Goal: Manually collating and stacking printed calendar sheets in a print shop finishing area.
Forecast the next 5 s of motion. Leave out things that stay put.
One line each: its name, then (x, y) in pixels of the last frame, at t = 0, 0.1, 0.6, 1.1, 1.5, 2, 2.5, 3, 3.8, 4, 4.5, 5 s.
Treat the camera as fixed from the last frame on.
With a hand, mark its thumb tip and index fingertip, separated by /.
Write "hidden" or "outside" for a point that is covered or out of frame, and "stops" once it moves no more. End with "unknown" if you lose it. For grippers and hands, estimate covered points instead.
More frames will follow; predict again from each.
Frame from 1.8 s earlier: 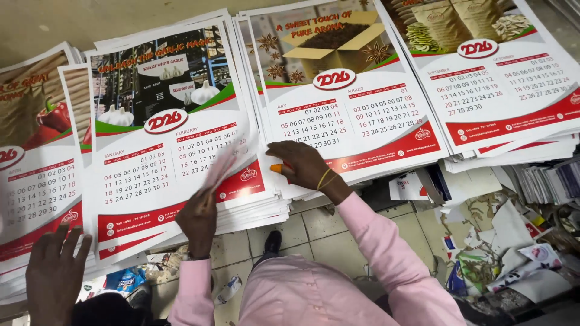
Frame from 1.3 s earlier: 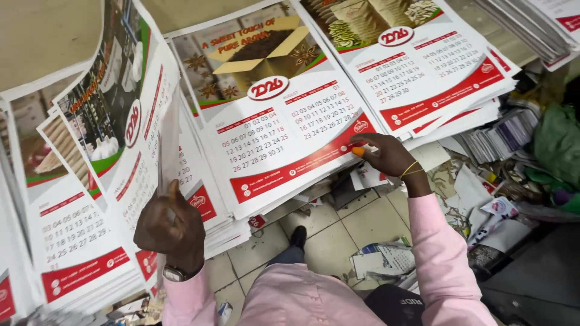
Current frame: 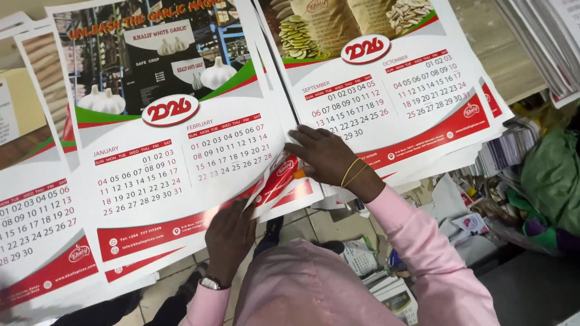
set of 2026 calendar sheets: (172, 120) (180, 125) (283, 156) (455, 80) (449, 34) (459, 29) (511, 44) outside outside outside outside outside
left hand: (256, 215)/(254, 203) (260, 212)/(259, 203) (303, 177)/(312, 184) (457, 124)/(460, 131) (513, 118)/(507, 120) (515, 121)/(517, 113) (513, 121)/(515, 121) outside outside outside outside outside
right hand: (305, 169)/(287, 148) (315, 179)/(307, 147) (504, 215)/(500, 190) (557, 155)/(541, 140) (511, 120)/(495, 102) (512, 107)/(505, 102) outside outside outside outside outside outside

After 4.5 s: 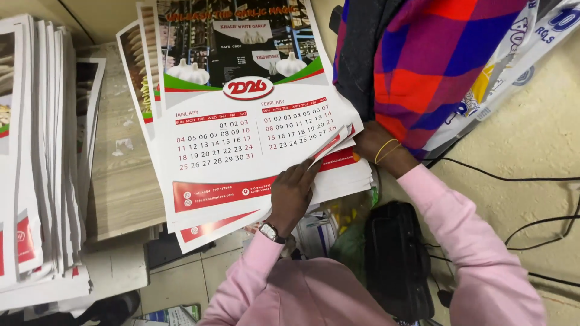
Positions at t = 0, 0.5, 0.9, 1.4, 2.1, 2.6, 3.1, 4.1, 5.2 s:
set of 2026 calendar sheets: (249, 97) (250, 100) (250, 101) (239, 92) (244, 89) (248, 114) (300, 223) outside outside
left hand: (308, 180)/(320, 163) (302, 175)/(312, 158) (312, 182)/(320, 154) (135, 143)/(118, 143) (174, 96)/(147, 85) (157, 142)/(139, 133) (200, 281)/(157, 282) outside outside
right hand: (352, 147)/(356, 142) (353, 145)/(340, 127) (334, 183)/(317, 164) (309, 176)/(319, 158) (278, 195)/(290, 167) (302, 193)/(321, 174) (415, 233)/(410, 199) outside outside

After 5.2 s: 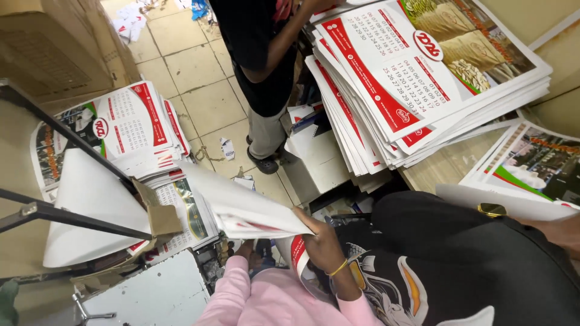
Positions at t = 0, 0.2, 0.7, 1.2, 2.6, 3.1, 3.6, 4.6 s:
set of 2026 calendar sheets: (254, 213) (245, 209) (254, 181) (200, 102) (130, 52) (111, 68) (80, 102) outside
left hand: (247, 238)/(248, 244) (246, 224)/(254, 224) (218, 199)/(226, 201) (159, 129)/(170, 135) (121, 101)/(127, 112) (115, 111)/(122, 120) (129, 137)/(141, 137) (129, 55)/(129, 72)
right hand: (303, 233)/(295, 208) (308, 229)/(304, 207) (292, 194)/(283, 187) (239, 100)/(245, 112) (152, 15)/(156, 23) (130, 28)/(134, 35) (106, 79)/(132, 82) (125, 65)/(132, 80)

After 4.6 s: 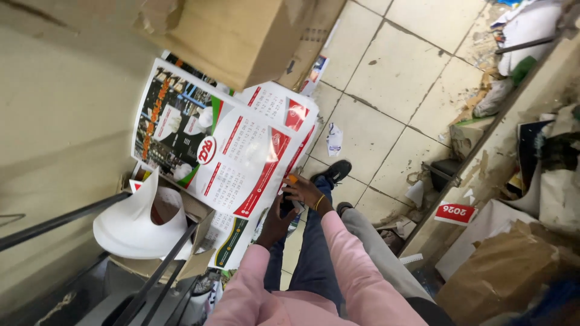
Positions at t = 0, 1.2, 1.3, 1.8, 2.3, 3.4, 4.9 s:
left hand: (298, 208)/(283, 195) (551, 49)/(512, 79) outside outside outside unknown
right hand: (290, 177)/(286, 173) (532, 76)/(499, 64) outside/(537, 9) outside outside unknown

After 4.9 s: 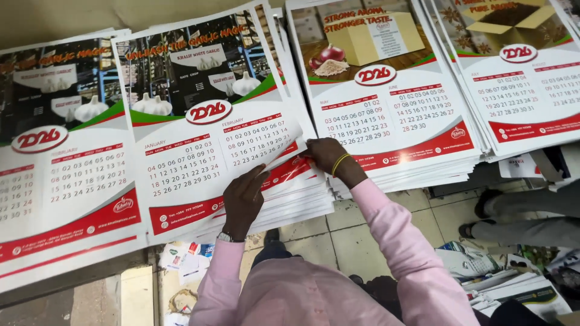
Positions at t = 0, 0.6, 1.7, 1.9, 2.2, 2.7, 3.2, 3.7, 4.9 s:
set of 2026 calendar sheets: (210, 120) (212, 112) (329, 91) (353, 88) (360, 81) (354, 88) (356, 90) (402, 90) (489, 62)
left hand: (256, 180)/(269, 175) (267, 169)/(275, 160) (459, 112)/(461, 116) (465, 117)/(468, 123) (470, 113)/(484, 111) (483, 135)/(490, 128) (484, 150)/(493, 146) outside outside
right hand: (315, 162)/(304, 159) (309, 153)/(298, 147) (529, 158)/(518, 143) (531, 148)/(515, 134) (497, 139)/(479, 119) (484, 130)/(480, 130) (576, 146)/(574, 130) outside outside

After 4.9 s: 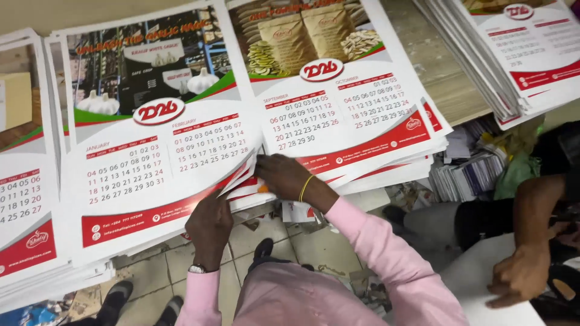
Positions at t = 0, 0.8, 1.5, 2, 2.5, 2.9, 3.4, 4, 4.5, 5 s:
set of 2026 calendar sheets: (160, 120) (300, 86) (357, 44) (367, 47) (412, 57) (579, 32) (531, 9) outside (561, 9) outside
left hand: (224, 197)/(227, 197) (331, 134)/(333, 140) (396, 120)/(413, 116) (425, 125)/(428, 120) (437, 125)/(441, 125) outside (574, 68)/outside outside outside outside
right hand: (266, 184)/(252, 173) (441, 153)/(432, 133) (442, 132)/(422, 109) (443, 116)/(436, 110) (552, 128)/(540, 110) outside outside outside outside outside

